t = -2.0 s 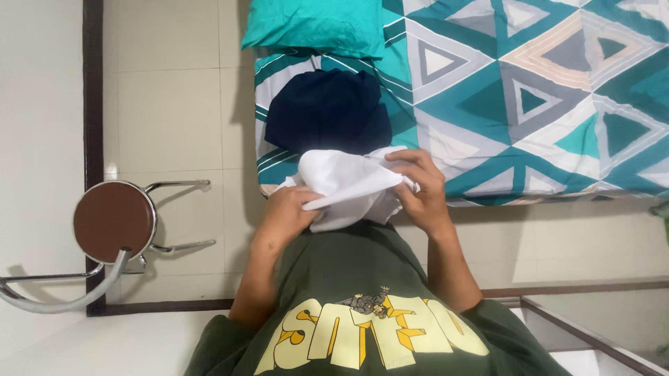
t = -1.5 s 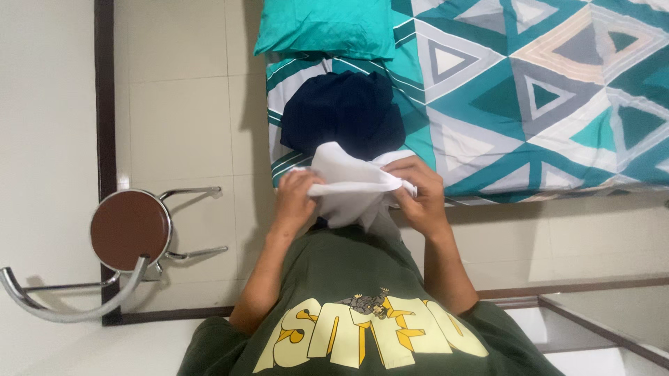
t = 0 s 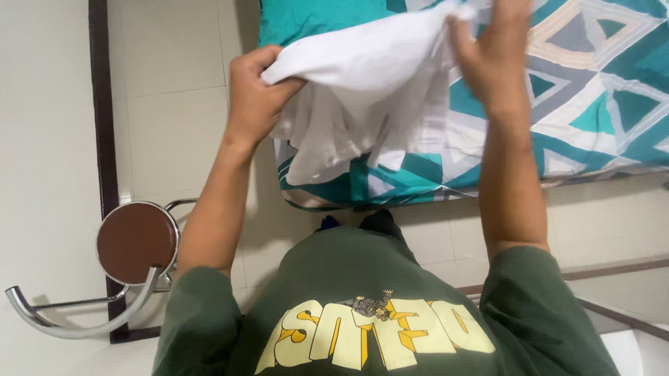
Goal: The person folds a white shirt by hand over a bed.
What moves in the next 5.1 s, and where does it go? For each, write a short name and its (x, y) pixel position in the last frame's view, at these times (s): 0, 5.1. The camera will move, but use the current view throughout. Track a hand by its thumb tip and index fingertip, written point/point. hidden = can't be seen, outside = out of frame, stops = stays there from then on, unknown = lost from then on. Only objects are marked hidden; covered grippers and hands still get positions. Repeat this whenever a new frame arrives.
white shirt: (361, 89) (351, 78)
left hand: (306, 75)/(301, 67) outside

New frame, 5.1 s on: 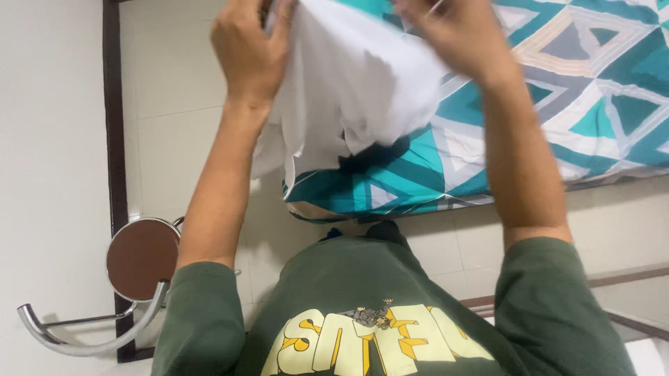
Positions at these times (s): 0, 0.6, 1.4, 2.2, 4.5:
white shirt: (345, 89) (333, 114) (329, 94) (347, 120) (349, 71)
left hand: outside/(280, 11) (340, 15)/(328, 16) (286, 15)/(263, 14) (323, 95)/(321, 93) (292, 103)/(288, 99)

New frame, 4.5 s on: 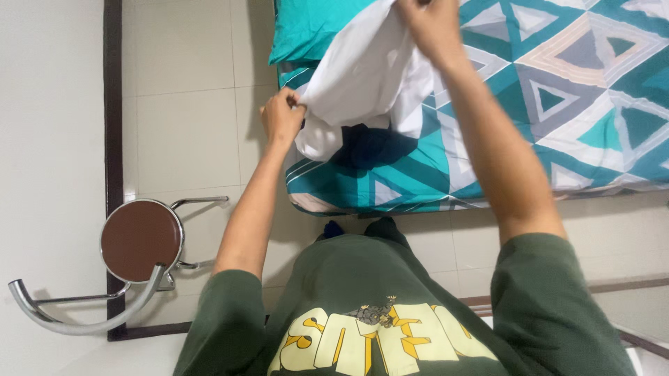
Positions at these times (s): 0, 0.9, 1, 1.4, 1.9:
white shirt: (364, 78) (354, 113) stops
left hand: (302, 107)/(298, 103) (333, 178)/(329, 161) (334, 188)/(327, 165) (344, 206)/(337, 183) (355, 210)/(355, 193)
right hand: (391, 10)/(397, 1) (351, 172)/(350, 149) (355, 175)/(355, 153) (371, 186)/(371, 166) (384, 193)/(387, 174)

